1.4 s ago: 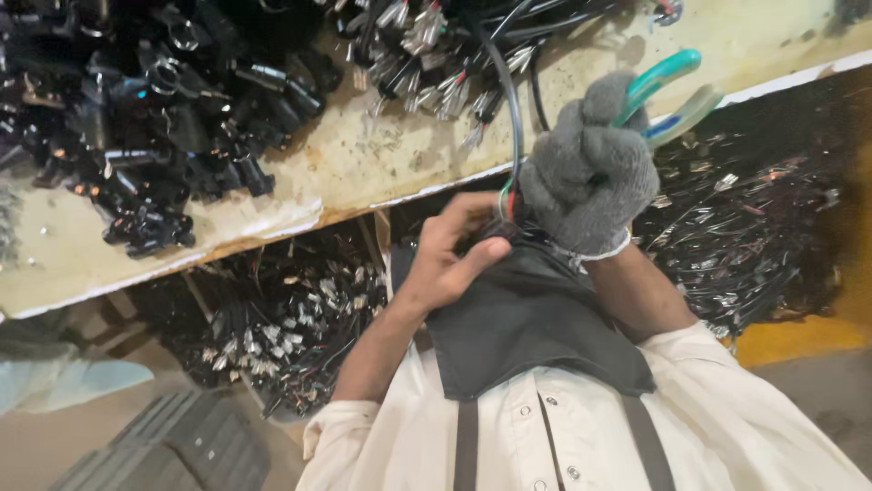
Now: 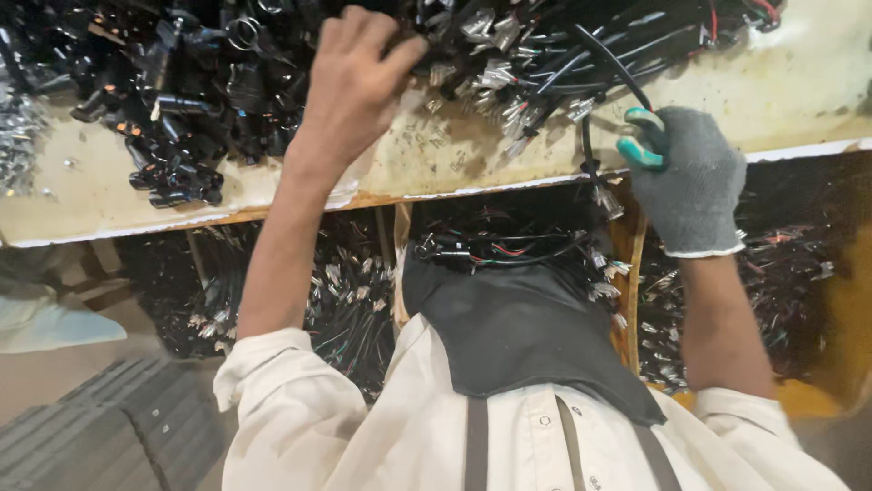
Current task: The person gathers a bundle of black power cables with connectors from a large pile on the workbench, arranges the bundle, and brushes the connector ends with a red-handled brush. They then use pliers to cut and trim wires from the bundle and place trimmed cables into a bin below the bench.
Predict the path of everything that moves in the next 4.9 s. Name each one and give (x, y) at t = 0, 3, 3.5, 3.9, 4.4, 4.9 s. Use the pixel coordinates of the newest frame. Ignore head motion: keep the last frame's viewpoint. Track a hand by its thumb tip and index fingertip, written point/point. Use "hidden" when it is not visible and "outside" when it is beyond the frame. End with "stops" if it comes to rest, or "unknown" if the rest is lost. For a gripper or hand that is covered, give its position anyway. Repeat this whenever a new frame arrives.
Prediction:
teal-handled pliers: (643, 139) (601, 48) (654, 132) (593, 150) (591, 221) (709, 216)
black cable with connector: (609, 60) (554, 262) (554, 262) hidden hidden hidden
black cable with connector: hidden (495, 6) (527, 60) (518, 73) (460, 176) (465, 210)
black key switch barrel: hidden hidden hidden (517, 228) (513, 234) (521, 247)
left hand: (403, 78)/(410, 48) (329, 25)/outside (362, 45)/(362, 17) (521, 250)/(532, 213) (534, 235)/(545, 211) (539, 261)/(547, 211)
right hand: (633, 134)/(659, 119) (670, 34)/(679, 34) (636, 116)/(654, 85) (607, 158)/(623, 139) (552, 235)/(552, 217) (648, 225)/(640, 223)

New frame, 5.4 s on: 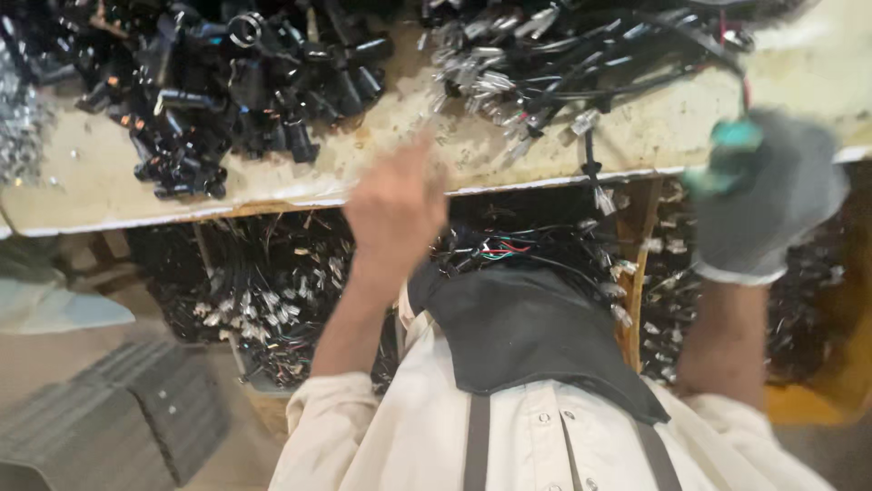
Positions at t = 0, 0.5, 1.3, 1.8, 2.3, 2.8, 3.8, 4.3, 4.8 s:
teal-handled pliers: (726, 154) (670, 133) (581, 265) (719, 187) (702, 75) (670, 135) (628, 207) (698, 164) (660, 53)
black cable with connector: (695, 37) (659, 56) (579, 119) (574, 121) (565, 157) (552, 214) hidden hidden hidden
black key switch barrel: hidden hidden (527, 234) (525, 241) (503, 218) (449, 248) hidden hidden hidden
black cable with connector: hidden hidden hidden hidden hidden (614, 46) (566, 108) (560, 109) (549, 260)
black key switch barrel: hidden hidden hidden hidden hidden hidden (534, 227) (522, 240) hidden
left hand: (438, 167)/(424, 134) (363, 67)/(363, 29) (542, 246)/(556, 204) (541, 260)/(543, 219) (479, 255)/(518, 208) (457, 56)/(427, 30) (548, 233)/(553, 198) (535, 253)/(535, 215) (501, 249)/(511, 213)
right hand: (726, 120)/(740, 112) (678, 142)/(699, 130) (555, 244)/(558, 230) (614, 208)/(619, 203) (676, 56)/(688, 40) (666, 144)/(704, 129) (568, 224)/(573, 213) (609, 197)/(607, 191) (655, 67)/(679, 44)

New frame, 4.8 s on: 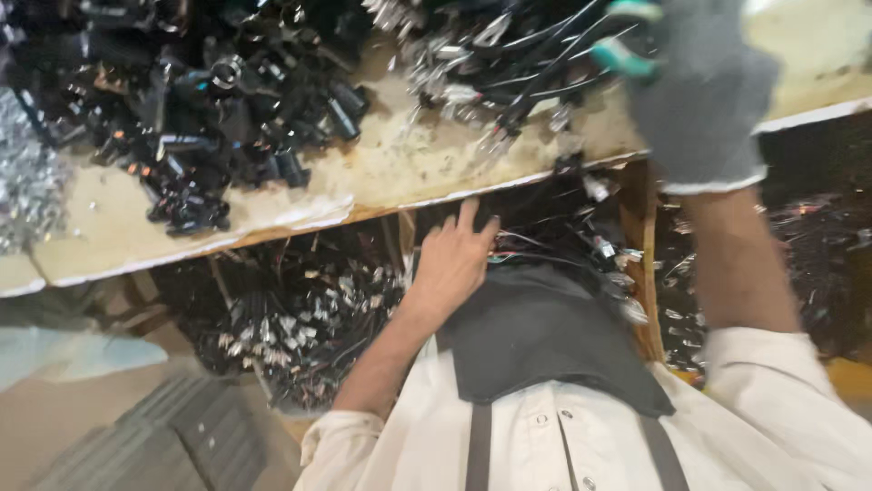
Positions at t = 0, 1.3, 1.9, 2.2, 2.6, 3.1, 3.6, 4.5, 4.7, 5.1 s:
teal-handled pliers: (627, 38) (734, 118) (765, 208) (693, 162) (568, 21) outside (625, 108) (546, 271) (584, 204) (709, 186)
black cable with connector: hidden (598, 53) (513, 117) (506, 122) (548, 179) (549, 248) hidden hidden hidden hidden
black key switch barrel: hidden (465, 183) (521, 234) (511, 235) (589, 284) (491, 280) stops
black cable with connector: hidden hidden hidden hidden hidden hidden (551, 71) (462, 158) (422, 205) (445, 250)
black key switch barrel: hidden hidden hidden hidden hidden hidden (310, 112) (493, 232) (503, 235) (512, 252)
left hand: (502, 250)/(508, 214) (493, 193)/(472, 156) (537, 252)/(536, 213) (534, 250)/(525, 213) (565, 315)/(600, 263) (342, 147)/(269, 112) (340, 118)/(292, 105) (513, 231)/(527, 203) (521, 232)/(522, 198) (532, 267)/(538, 223)
right hand: (625, 52)/(643, 26) (676, 107)/(653, 139) (645, 196)/(630, 201) (594, 183)/(589, 182) (543, 54)/(544, 46) outside (634, 122)/(647, 104) (556, 228)/(554, 208) (546, 225)/(542, 208) (655, 214)/(639, 229)

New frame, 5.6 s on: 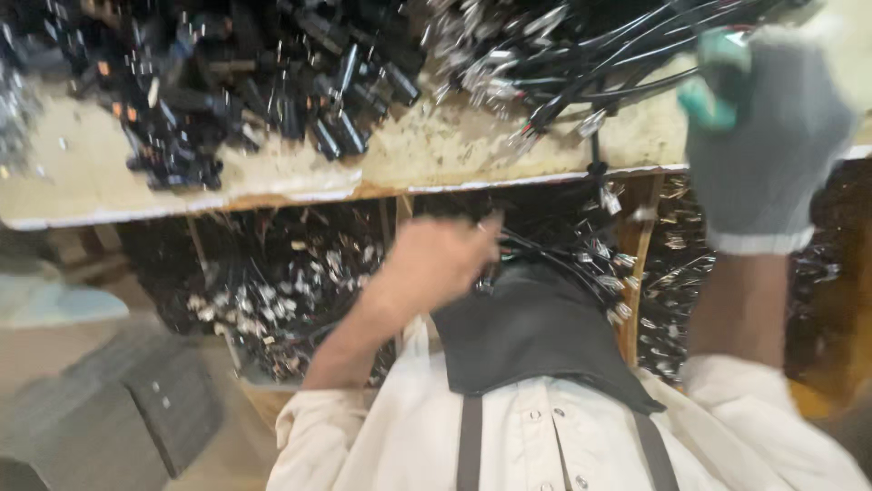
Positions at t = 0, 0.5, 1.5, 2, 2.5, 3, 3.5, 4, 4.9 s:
teal-handled pliers: (713, 79) (602, 133) (736, 207) (608, 25) (702, 93) (779, 148) (633, 166) (711, 177) (739, 197)
black cable with connector: hidden (598, 47) (558, 108) (582, 199) (553, 252) (569, 250) (569, 250) hidden hidden
black key switch barrel: hidden (411, 166) (519, 222) (557, 300) (470, 246) hidden hidden hidden hidden
black cable with connector: hidden hidden hidden hidden hidden (663, 31) (613, 50) (625, 54) (551, 106)
black key switch barrel: hidden hidden hidden hidden hidden hidden (456, 202) (520, 217) (536, 244)
left hand: (479, 243)/(482, 217) (454, 179)/(419, 136) (536, 236)/(544, 198) (562, 308)/(592, 217) (468, 269)/(490, 240) (363, 37)/outside (446, 205)/(473, 163) (527, 233)/(538, 200) (553, 263)/(563, 223)
right hand: (677, 84)/(702, 80) (605, 153)/(636, 138) (646, 193)/(632, 201) (567, 19)/outside unknown

